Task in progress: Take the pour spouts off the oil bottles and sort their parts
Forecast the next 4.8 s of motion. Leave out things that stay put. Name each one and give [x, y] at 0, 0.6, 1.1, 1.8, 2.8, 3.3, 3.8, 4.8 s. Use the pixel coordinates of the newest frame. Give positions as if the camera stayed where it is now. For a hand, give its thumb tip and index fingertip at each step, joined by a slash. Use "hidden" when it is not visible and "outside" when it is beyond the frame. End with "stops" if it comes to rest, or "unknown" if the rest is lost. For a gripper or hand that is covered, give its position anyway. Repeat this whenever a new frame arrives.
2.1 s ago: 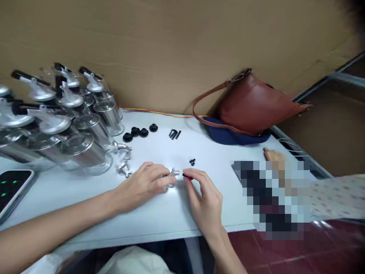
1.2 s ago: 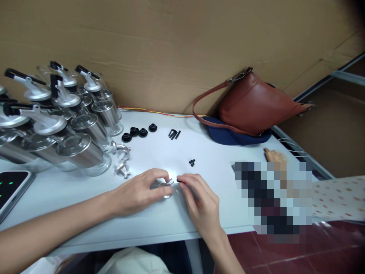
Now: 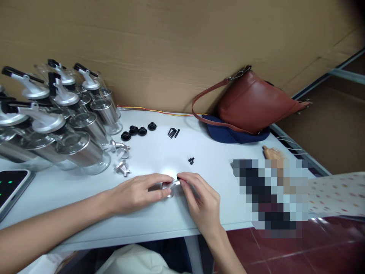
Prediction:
left hand: [166, 193]/[172, 182] [160, 191]/[177, 186] [162, 193]/[178, 189] [165, 196]/[173, 188] [164, 195]/[172, 187] [164, 195]/[171, 188] [163, 193]/[172, 189] [160, 197]/[180, 192]
right hand: [184, 183]/[177, 180] [188, 182]/[180, 179] [187, 182]/[178, 179] [185, 184]/[180, 185] [187, 182]/[181, 180] [186, 183]/[181, 181] [185, 182]/[183, 182] [177, 191]/[176, 181]

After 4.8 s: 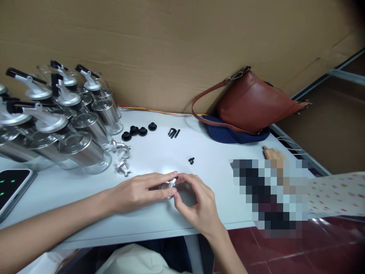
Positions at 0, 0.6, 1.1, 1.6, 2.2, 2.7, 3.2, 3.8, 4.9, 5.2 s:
silver pour spout: [172, 184] [173, 186] [174, 189] [171, 185] [170, 185] [166, 181] [162, 173] [164, 170] [168, 182] [169, 184]
small black spout cap: [177, 177] [179, 179] [179, 178] [170, 174] [168, 170] [166, 165] [158, 160] [160, 156] [167, 168] [165, 171]
left hand: [161, 196]/[180, 191] [163, 196]/[177, 196] [167, 199]/[174, 190] [165, 193]/[169, 189] [167, 197]/[171, 186] [158, 188]/[171, 181] [156, 181]/[160, 176] [157, 179]/[166, 173] [164, 191]/[175, 178] [163, 189]/[171, 181]
right hand: [178, 190]/[176, 180] [179, 186]/[178, 183] [184, 183]/[179, 179] [178, 188]/[174, 178] [173, 190]/[172, 187] [176, 191]/[168, 183] [169, 195]/[159, 181] [171, 193]/[161, 175] [168, 194]/[166, 194] [171, 192]/[166, 192]

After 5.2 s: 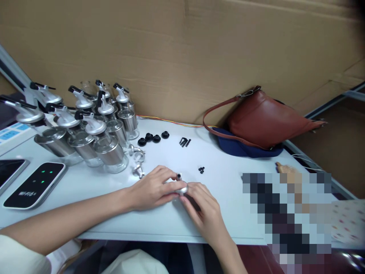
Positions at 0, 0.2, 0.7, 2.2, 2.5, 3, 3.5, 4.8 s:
silver pour spout: [182, 188] [182, 185] [182, 185] [185, 191] [185, 189] [182, 185] [166, 151] [153, 135]
small black spout cap: [179, 176] [183, 185] [181, 172] [193, 190] [194, 189] [193, 186] hidden hidden
left hand: [177, 193]/[184, 186] [175, 192]/[188, 191] [175, 191]/[186, 185] [180, 208]/[182, 199] [179, 203]/[184, 198] [174, 190]/[185, 187] [163, 164]/[162, 139] [160, 161]/[157, 163]
right hand: [184, 197]/[179, 196] [188, 193]/[182, 195] [188, 192]/[188, 205] [195, 192]/[188, 194] [196, 192]/[190, 195] [194, 188]/[189, 196] [173, 147]/[172, 150] [155, 142]/[151, 139]

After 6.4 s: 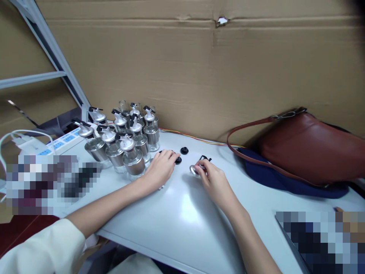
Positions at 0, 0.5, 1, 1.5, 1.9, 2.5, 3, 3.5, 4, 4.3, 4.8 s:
silver pour spout: [194, 170] [195, 166] [204, 158] [194, 165] [191, 167] [188, 166] [189, 171] [188, 161] [187, 166] [186, 168] [185, 169]
black ribbed stopper: [178, 161] [183, 165] [188, 169] [181, 163] [182, 164] [180, 162] [181, 168] [186, 165] [184, 169] [184, 172] [183, 173]
left hand: [173, 163]/[179, 158] [178, 157]/[177, 159] [186, 167]/[187, 169] [177, 164]/[175, 166] [181, 163]/[176, 166] [183, 164]/[180, 161] [186, 174]/[180, 171] [184, 170]/[181, 168] [183, 174]/[178, 166] [182, 178]/[180, 165] [181, 181]/[178, 167]
right hand: [197, 166]/[196, 171] [199, 164]/[198, 167] [209, 160]/[208, 160] [199, 166]/[196, 166] [196, 169]/[193, 168] [192, 172]/[189, 169] [192, 171]/[191, 171] [186, 170]/[185, 161] [186, 174]/[184, 166] [185, 177]/[182, 167] [185, 179]/[181, 169]

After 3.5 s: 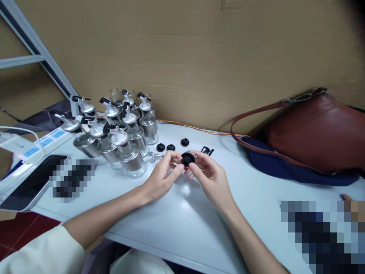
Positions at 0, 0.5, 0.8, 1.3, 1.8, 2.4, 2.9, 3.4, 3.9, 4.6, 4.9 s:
silver pour spout: [189, 155] [188, 159] [187, 162] [187, 163] [186, 165] [186, 167] [184, 160] [187, 160] [184, 165] stops
black ribbed stopper: [188, 160] [186, 165] [186, 168] [185, 169] [185, 171] [185, 172] [188, 167] [193, 163] [190, 168] stops
left hand: [185, 164]/[182, 162] [184, 169]/[179, 160] [184, 173]/[180, 160] [183, 176]/[179, 162] [183, 177]/[174, 168] [181, 179]/[171, 171] [183, 171]/[180, 161] [182, 156]/[180, 159] [186, 159]/[180, 171] [187, 163]/[181, 174] [186, 163]/[179, 173]
right hand: [188, 164]/[187, 154] [188, 169]/[185, 159] [187, 172]/[183, 161] [186, 175]/[182, 163] [186, 177]/[179, 167] [187, 180]/[180, 169] [189, 172]/[186, 155] [195, 167]/[193, 160] [190, 171]/[190, 170] [191, 168]/[190, 173] [190, 171]/[188, 170]

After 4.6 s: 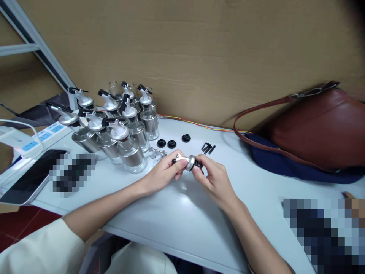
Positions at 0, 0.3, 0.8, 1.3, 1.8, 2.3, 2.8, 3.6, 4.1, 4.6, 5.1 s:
silver pour spout: [189, 162] [187, 162] [190, 163] [191, 165] [191, 165] [191, 161] [187, 169] [192, 176] [184, 174] [185, 173] [187, 173]
small black spout cap: [174, 161] [171, 161] [172, 164] [174, 167] [175, 170] [175, 155] hidden hidden hidden hidden hidden
black ribbed stopper: [197, 164] [195, 164] [197, 165] [197, 166] [196, 167] [194, 172] [191, 177] hidden hidden hidden hidden
black spout lever: [212, 150] [212, 150] [212, 150] [212, 150] [212, 150] [212, 150] [214, 156] [216, 164] [197, 172] [199, 176] [198, 175]
left hand: [188, 159]/[182, 169] [188, 159]/[180, 169] [191, 158]/[180, 172] [189, 163]/[180, 174] [187, 167]/[182, 171] [186, 162]/[184, 159] [187, 163]/[185, 166] [198, 177]/[194, 175] [194, 175]/[188, 162] [193, 176]/[191, 161] [195, 174]/[195, 165]
right hand: [192, 164]/[192, 169] [192, 167]/[189, 166] [194, 166]/[191, 167] [193, 164]/[194, 173] [194, 161]/[194, 175] [198, 158]/[192, 160] [213, 147]/[205, 147] [221, 162]/[222, 160] [196, 166]/[204, 167] [194, 173]/[203, 171] [197, 171]/[202, 171]

